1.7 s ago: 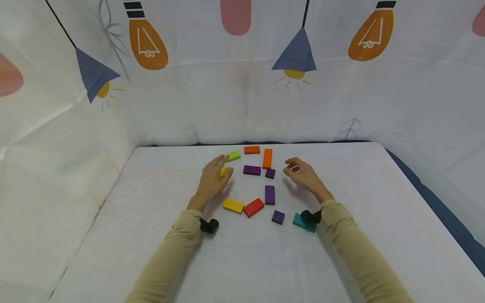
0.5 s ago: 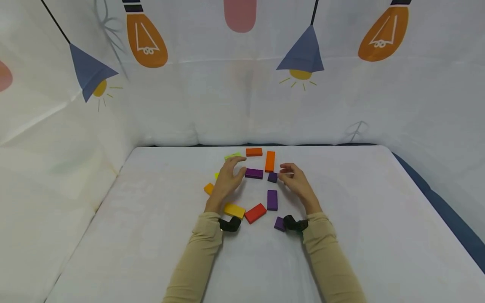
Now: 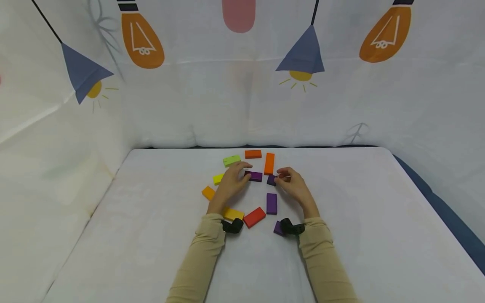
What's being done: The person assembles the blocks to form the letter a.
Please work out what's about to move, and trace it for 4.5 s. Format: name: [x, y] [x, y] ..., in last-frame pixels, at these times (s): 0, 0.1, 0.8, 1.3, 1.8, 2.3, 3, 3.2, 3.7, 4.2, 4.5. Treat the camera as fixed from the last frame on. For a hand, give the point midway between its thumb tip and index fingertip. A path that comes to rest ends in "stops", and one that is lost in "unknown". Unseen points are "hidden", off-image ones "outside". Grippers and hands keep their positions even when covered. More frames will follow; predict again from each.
left hand: [252, 171] [252, 172] [253, 176] [255, 177] [253, 177] [251, 179] [250, 182] stops
right hand: [278, 176] [278, 177] [277, 179] [276, 179] [275, 180] [275, 180] [274, 180] [273, 180] [272, 181] stops

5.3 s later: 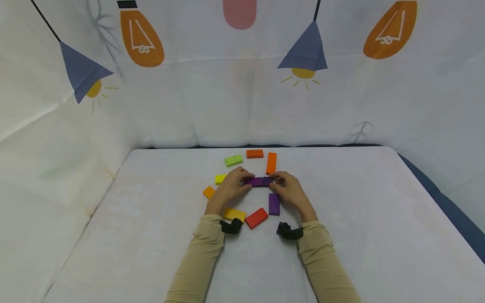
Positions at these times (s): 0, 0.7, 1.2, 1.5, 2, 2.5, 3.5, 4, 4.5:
left hand: [253, 183] [253, 183] [253, 183] [253, 183] [253, 183] [254, 182] [234, 173] [229, 177] [230, 179]

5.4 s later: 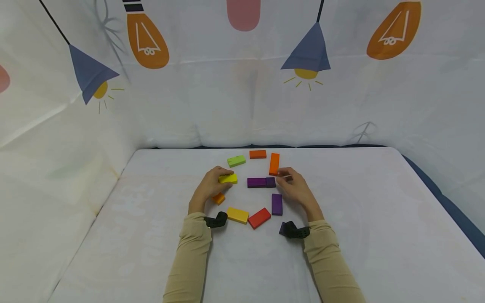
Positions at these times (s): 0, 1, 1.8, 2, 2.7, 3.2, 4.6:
left hand: [233, 180] [237, 183] [239, 184] stops
right hand: [279, 176] [282, 166] [282, 160] [280, 160] stops

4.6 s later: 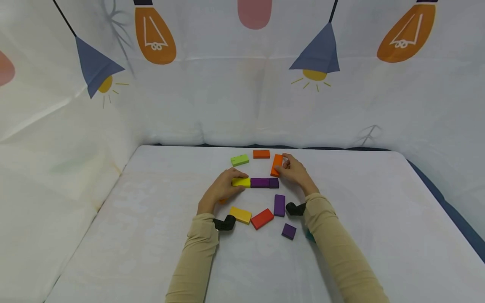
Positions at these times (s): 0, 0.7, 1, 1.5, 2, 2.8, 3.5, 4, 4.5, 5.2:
left hand: [246, 184] [247, 185] [247, 184] [247, 184] [247, 184] [247, 184] [247, 184] [249, 174] [253, 165] [259, 156]
right hand: [282, 161] [279, 162] [277, 161] [276, 163] [276, 163] [276, 163] [275, 168] stops

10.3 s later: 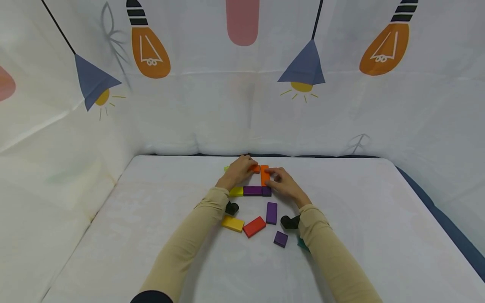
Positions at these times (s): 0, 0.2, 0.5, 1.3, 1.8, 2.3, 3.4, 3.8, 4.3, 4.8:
left hand: [256, 168] [257, 169] [257, 168] [257, 168] [257, 168] [246, 165] [234, 168] stops

